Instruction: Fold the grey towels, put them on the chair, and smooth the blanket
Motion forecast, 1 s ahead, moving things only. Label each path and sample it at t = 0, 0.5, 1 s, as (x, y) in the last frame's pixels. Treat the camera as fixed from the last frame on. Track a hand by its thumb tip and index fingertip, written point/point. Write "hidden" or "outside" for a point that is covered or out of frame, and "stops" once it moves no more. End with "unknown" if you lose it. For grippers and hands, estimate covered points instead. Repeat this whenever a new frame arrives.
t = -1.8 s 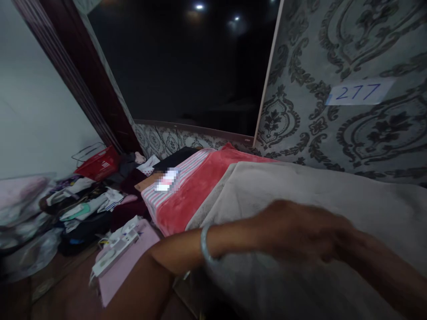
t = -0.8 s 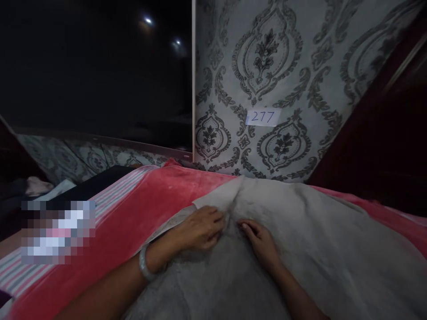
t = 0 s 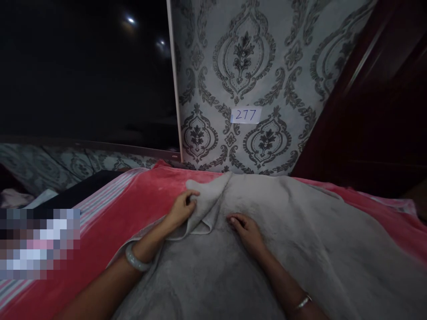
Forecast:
left hand: (192, 201)/(198, 194) (174, 173)/(177, 172) (195, 188)/(187, 193)

